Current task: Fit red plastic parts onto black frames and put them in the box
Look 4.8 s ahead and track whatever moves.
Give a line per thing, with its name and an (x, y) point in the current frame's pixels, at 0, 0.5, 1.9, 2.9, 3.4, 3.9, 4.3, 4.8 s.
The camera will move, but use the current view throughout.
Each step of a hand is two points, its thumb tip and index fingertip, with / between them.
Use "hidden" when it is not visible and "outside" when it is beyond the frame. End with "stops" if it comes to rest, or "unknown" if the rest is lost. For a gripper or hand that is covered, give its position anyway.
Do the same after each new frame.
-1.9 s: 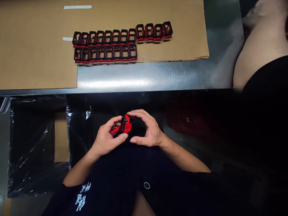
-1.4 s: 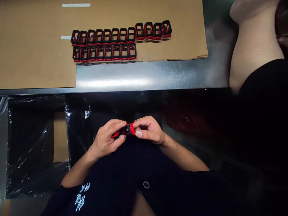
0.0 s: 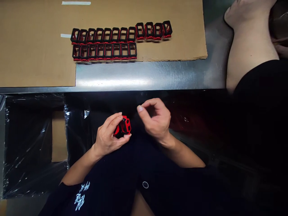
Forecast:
black frame with red part: (126, 125) (124, 126) (131, 122) (123, 130) (122, 131) stops
black frame with red part: (117, 130) (115, 132) (117, 129) (115, 136) (114, 138) (113, 139) stops
left hand: (127, 133)/(125, 115) (129, 135)/(120, 113) (128, 134)/(124, 115) (128, 136)/(116, 124) (126, 136)/(114, 126) stops
right hand: (136, 108)/(140, 109) (130, 123)/(127, 122) (127, 121)/(129, 120) (124, 127)/(124, 128) (125, 129)/(121, 128) (124, 129)/(121, 130) stops

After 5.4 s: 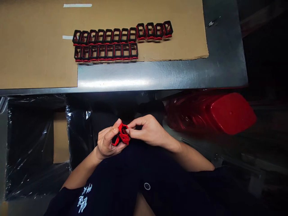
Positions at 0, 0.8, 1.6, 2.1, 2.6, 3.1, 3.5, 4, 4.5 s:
black frame with red part: (124, 134) (119, 130) (48, 116) hidden hidden hidden hidden hidden hidden
black frame with red part: (116, 140) (112, 136) hidden hidden hidden (112, 125) (127, 123) (125, 125) (126, 124)
left hand: (129, 137)/(117, 127) (128, 141)/(114, 122) (46, 113)/(48, 115) unknown
right hand: (126, 130)/(124, 132) (124, 124)/(133, 131) (124, 114)/(129, 119) (116, 117)/(122, 122) (119, 119)/(124, 123) (112, 135)/(108, 108) (126, 132)/(123, 110) (126, 131)/(120, 112) (139, 124)/(133, 118)

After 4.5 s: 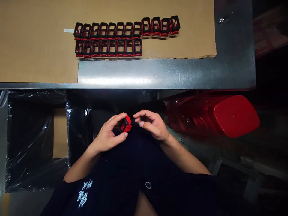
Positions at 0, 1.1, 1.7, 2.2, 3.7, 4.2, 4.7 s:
left hand: (126, 134)/(126, 114) (129, 133)/(121, 110) (127, 134)/(121, 113) (126, 132)/(119, 113) unknown
right hand: (139, 123)/(134, 118) (125, 131)/(123, 133) (129, 128)/(125, 125) (122, 131)/(122, 119) (117, 114)/(121, 114) (112, 116)/(116, 115) (148, 51)/(149, 39)

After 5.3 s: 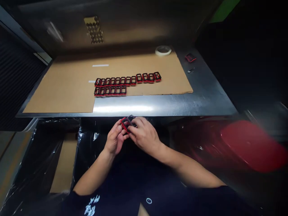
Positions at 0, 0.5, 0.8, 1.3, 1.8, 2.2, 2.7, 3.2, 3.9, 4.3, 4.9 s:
black frame with red part: (130, 122) (133, 146) (132, 147) (132, 146) (132, 146) (130, 146) (131, 148) (131, 150) (133, 149) (135, 151) (125, 144)
black frame with red part: (125, 125) (125, 144) (121, 150) (122, 151) (122, 152) (122, 153) (121, 154) (123, 155) (122, 155) (124, 155) (118, 150)
left hand: (121, 127)/(122, 121) (130, 140)/(131, 137) (128, 145)/(125, 147) (132, 153)/(128, 146) (128, 151)/(127, 147) (134, 158)/(126, 138) (134, 157)/(128, 140) (133, 159)/(131, 143) (131, 157)/(123, 140) (138, 164)/(126, 133) (128, 156)/(122, 133)
right hand: (130, 128)/(128, 127) (129, 160)/(128, 132) (132, 157)/(126, 134) (132, 159)/(129, 134) (133, 153)/(133, 153) (131, 155)/(130, 156) (136, 149)/(132, 145) (133, 150)/(134, 151) (132, 152)/(129, 143) (137, 146)/(131, 145) (133, 138)/(133, 143)

